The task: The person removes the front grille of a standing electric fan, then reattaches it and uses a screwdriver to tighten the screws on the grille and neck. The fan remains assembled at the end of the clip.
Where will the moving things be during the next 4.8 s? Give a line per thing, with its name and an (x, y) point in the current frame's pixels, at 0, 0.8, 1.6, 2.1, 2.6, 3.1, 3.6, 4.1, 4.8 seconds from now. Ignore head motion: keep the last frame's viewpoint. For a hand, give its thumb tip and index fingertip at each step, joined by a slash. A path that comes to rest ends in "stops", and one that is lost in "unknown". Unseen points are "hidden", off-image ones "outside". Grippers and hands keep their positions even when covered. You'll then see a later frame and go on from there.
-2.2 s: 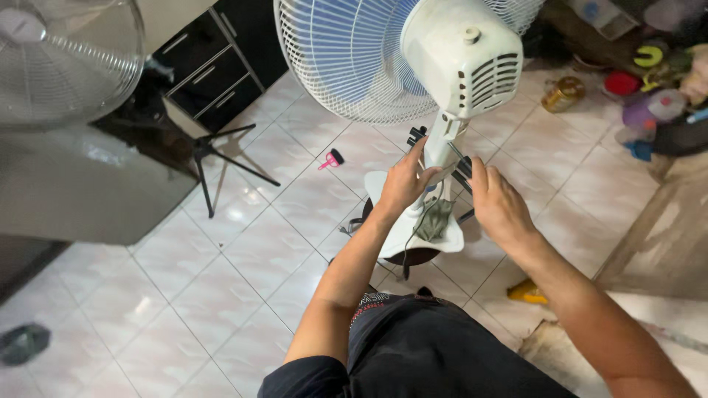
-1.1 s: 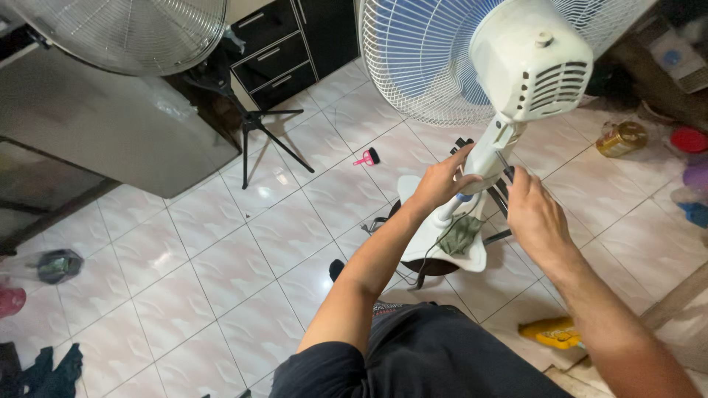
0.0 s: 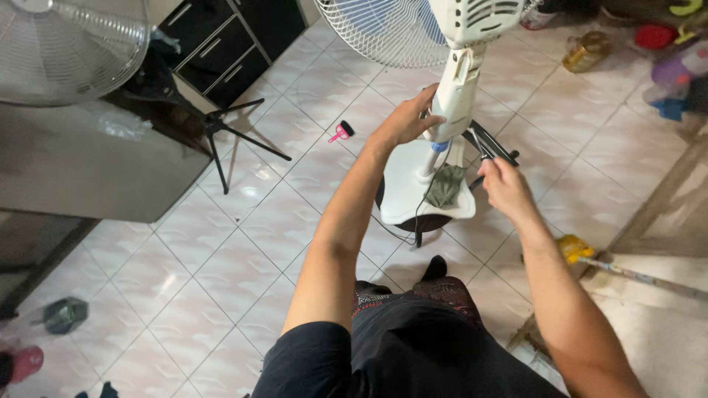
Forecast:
white standing fan with blue blades: (462, 61) (461, 68) (468, 66) (470, 67) (476, 69) (481, 69) (480, 70) (484, 70) (484, 66)
black-handled screwdriver: (482, 153) (478, 163) (467, 158) (471, 158) (437, 166) (434, 157) stops
left hand: (448, 120)/(445, 77) (454, 116)/(455, 79) (456, 113)/(454, 75) (459, 117)/(454, 76) (445, 120)/(448, 88) (441, 127)/(442, 99) stops
right hand: (486, 162)/(482, 173) (469, 158)/(471, 163) (477, 149)/(463, 165) (480, 149)/(463, 162) (436, 172)/(435, 174) (431, 158)/(426, 165) (430, 167)/(437, 164) (436, 170)/(442, 157) (446, 157)/(437, 171)

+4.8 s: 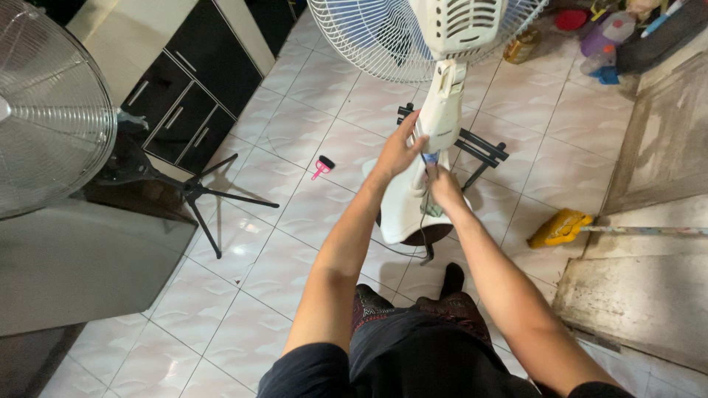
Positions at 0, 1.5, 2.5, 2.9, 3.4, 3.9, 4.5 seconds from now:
white standing fan with blue blades: (448, 73) (495, 58) (456, 75) (457, 89) (450, 93) (451, 92) (447, 80)
black-handled screwdriver: (426, 166) hidden hidden hidden (571, 126) (566, 96) (622, 18)
left hand: (430, 140)/(418, 108) (437, 111)/(409, 67) (383, 143)/(370, 115) (465, 173)/(393, 129) (332, 141)/(318, 115) (328, 116)/(335, 112) (322, 81)/(336, 91)
right hand: (432, 163)/(427, 178) (595, 83)/(573, 66) (588, 25)/(566, 4) (576, 32)/(544, 20) (565, 117)/(561, 110) (588, 74)/(584, 58) (606, 12)/(591, 13)

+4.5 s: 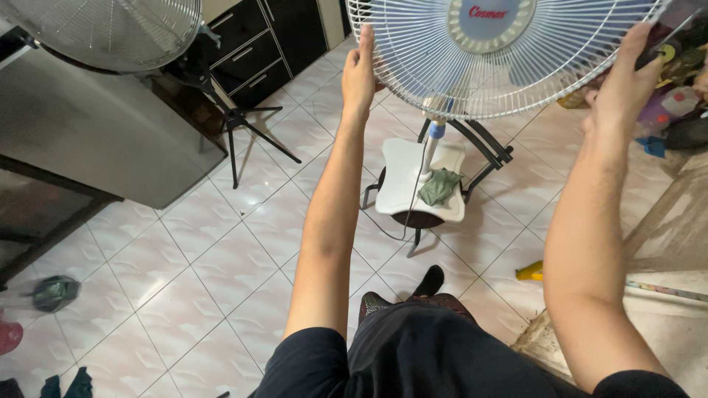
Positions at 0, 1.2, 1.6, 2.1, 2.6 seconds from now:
white standing fan with blue blades: (478, 66) (494, 47) (489, 53) (488, 53) (472, 45)
black-handled screwdriver: (657, 49) (696, 48) outside (668, 75) (581, 135)
left hand: (366, 32)/(378, 53) (420, 54)/(344, 13) (410, 12)/outside (408, 6)/outside outside
right hand: (640, 37)/(633, 41) (630, 52)/(695, 30) (630, 21)/outside (611, 74)/(651, 63) (542, 112)/(574, 119)

